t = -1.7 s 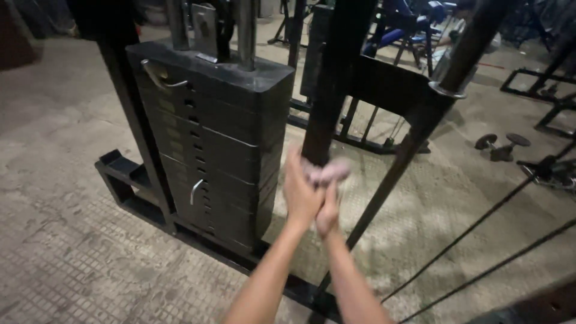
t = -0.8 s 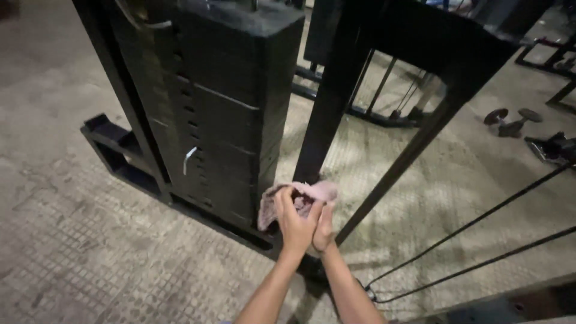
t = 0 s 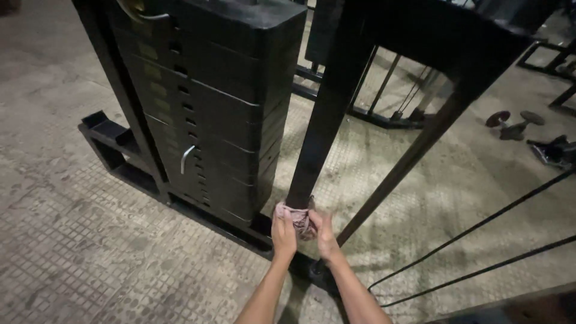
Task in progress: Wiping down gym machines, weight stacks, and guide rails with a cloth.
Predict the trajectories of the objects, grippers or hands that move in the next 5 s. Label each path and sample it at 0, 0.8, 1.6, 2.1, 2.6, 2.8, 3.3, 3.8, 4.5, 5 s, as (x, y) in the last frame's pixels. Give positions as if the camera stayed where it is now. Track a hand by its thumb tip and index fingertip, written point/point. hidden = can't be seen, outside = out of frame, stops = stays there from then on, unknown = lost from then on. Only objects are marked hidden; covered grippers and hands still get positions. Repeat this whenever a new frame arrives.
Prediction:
pink cloth: (297, 221) (282, 221) (275, 251) (285, 259) (281, 236) (264, 191) (233, 154) (199, 133) (210, 139) (213, 159)
left hand: (289, 211)/(284, 202) (278, 215)/(286, 212) (274, 232)/(274, 230) (275, 228)/(273, 228) (278, 220)/(282, 214) (261, 193)/(257, 173) (255, 172)/(241, 152) (228, 147)/(211, 128) (220, 160)/(203, 139) (195, 163)/(191, 150)
right hand: (330, 214)/(305, 210) (309, 217)/(306, 237) (320, 215)/(296, 226) (301, 221)/(291, 228) (303, 224)/(294, 241) (287, 238)/(291, 225) (300, 204)/(255, 214) (293, 198)/(245, 204) (214, 187)/(203, 186) (235, 172)/(229, 164)

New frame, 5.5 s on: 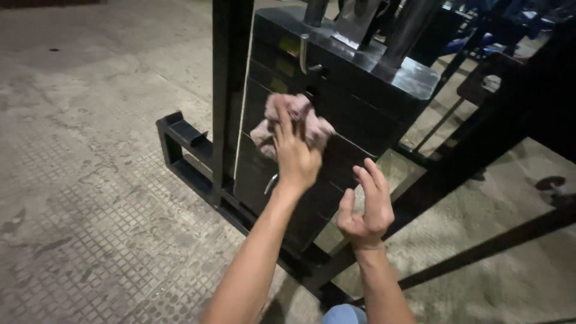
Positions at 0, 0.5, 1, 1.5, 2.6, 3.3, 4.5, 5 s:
pink cloth: (292, 124) (283, 123) (253, 64) (286, 110) (351, 131) (276, 88) (304, 141) (274, 139)
left hand: (325, 136)/(310, 109) (315, 132)/(299, 104) (272, 62)/(243, 37) (309, 113)/(276, 83) (361, 164)/(368, 139) (308, 105)/(279, 61) (329, 158)/(313, 127) (289, 142)/(262, 122)
right hand: (354, 187)/(361, 167) (330, 169)/(341, 147) (337, 176)/(342, 153) (336, 181)/(342, 157) (334, 183)/(345, 163) (341, 188)/(346, 163) (338, 182)/(343, 159) (335, 178)/(342, 155)

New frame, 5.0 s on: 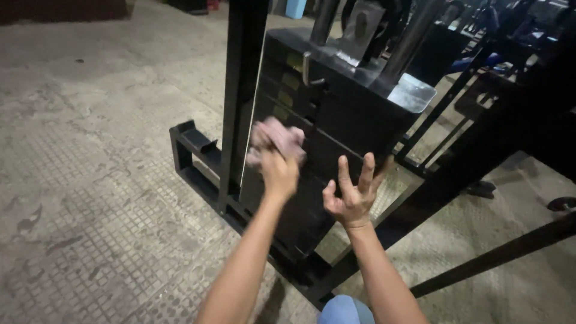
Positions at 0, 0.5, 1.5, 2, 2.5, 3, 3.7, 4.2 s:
pink cloth: (276, 142) (279, 161) (265, 195) (270, 179) (256, 213) (272, 240) (270, 234) (291, 186)
bent metal weight selector pin: hidden hidden (278, 189) (272, 187) (265, 185) (268, 189) (302, 186) (302, 205)
left hand: (290, 145)/(266, 126) (301, 167)/(293, 153) (279, 194)/(281, 193) (277, 184)/(277, 168) (250, 196)/(251, 182) (263, 226)/(272, 219) (264, 227)/(272, 218) (287, 172)/(294, 170)
right hand: (333, 180)/(340, 157) (332, 182)/(339, 158) (338, 184)/(341, 159) (338, 181)/(341, 156) (335, 182)/(339, 159) (305, 228)/(310, 212) (301, 213)/(294, 211) (306, 211)/(296, 216)

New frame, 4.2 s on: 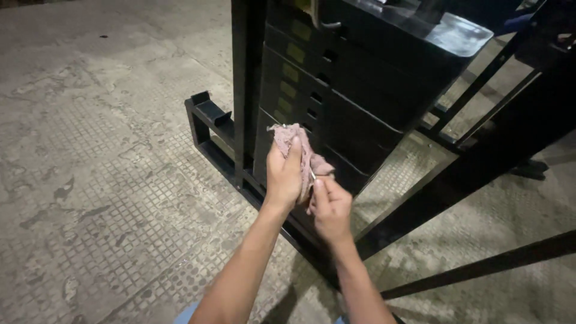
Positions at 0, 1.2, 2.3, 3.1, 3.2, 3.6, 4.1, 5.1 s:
pink cloth: (301, 155) (320, 163) (305, 134) (301, 134) (297, 132) (281, 127) (230, 107) (234, 127)
bent metal weight selector pin: (312, 175) (305, 141) (311, 106) (309, 108) (305, 97) (253, 84) (216, 82) (258, 108)
left hand: (297, 139)/(305, 137) (317, 155)/(324, 151) (312, 122)/(307, 129) (311, 118)/(311, 132) (307, 114)/(306, 130) (285, 118)/(289, 122) (237, 119)/(242, 101) (242, 128)/(251, 115)
right hand: (317, 182)/(306, 187) (328, 184)/(319, 184) (286, 168)/(279, 156) (287, 167)/(279, 165) (286, 160)/(273, 165) (293, 130)/(278, 139) (271, 122)/(253, 113) (307, 121)/(292, 132)

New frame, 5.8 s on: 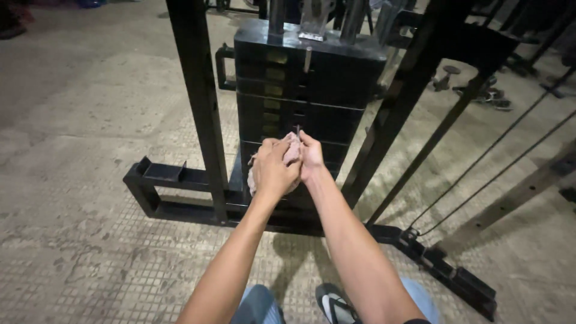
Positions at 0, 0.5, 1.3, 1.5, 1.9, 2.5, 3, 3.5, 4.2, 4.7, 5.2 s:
pink cloth: (286, 155) (287, 150) (267, 184) (274, 170) (267, 195) (265, 197) (252, 186) (311, 181) (318, 191) (279, 202) (313, 201)
left hand: (299, 156)/(291, 136) (300, 151)/(296, 135) (284, 187)/(267, 181) (295, 165)/(283, 153) (282, 190)/(277, 184) (280, 193)/(275, 191) (246, 185)/(246, 186) (327, 197)/(320, 181) (332, 210)/(330, 195) (289, 199)/(281, 199) (301, 210)/(297, 196)
right hand: (302, 128)/(288, 135) (301, 135)/(291, 132) (305, 181)/(296, 187) (305, 198)/(294, 200) (300, 209)/(288, 213) (284, 194)/(268, 193) (280, 201)/(265, 205) (310, 182)/(288, 180) (312, 203)/(295, 195) (300, 210)/(286, 208) (315, 207)/(302, 204)

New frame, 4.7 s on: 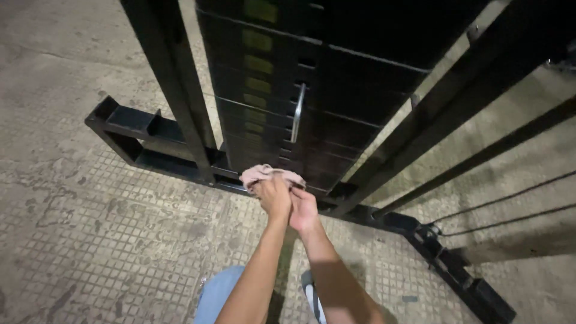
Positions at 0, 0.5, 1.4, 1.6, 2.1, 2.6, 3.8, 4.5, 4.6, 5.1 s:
pink cloth: (270, 177) (310, 187) (182, 7) (217, 67) (221, 112) (188, 81) (200, 99) (204, 118) (229, 65) (227, 152)
left hand: (282, 175)/(273, 173) (293, 197)/(290, 178) (236, 35)/(237, 43) (244, 75)/(242, 76) (217, 95)/(218, 81) (178, 65)/(208, 97) (202, 37)/(221, 35) (215, 51)/(237, 49) (219, 55)/(243, 65) (227, 122)/(240, 128)
right hand: (295, 189)/(280, 183) (315, 190)/(299, 182) (283, 181)/(260, 177) (281, 178)/(260, 170) (235, 132)/(234, 102) (216, 87)/(202, 35) (221, 42)/(215, 48) (251, 58)/(243, 64) (249, 58)/(241, 65) (236, 50)/(228, 58)

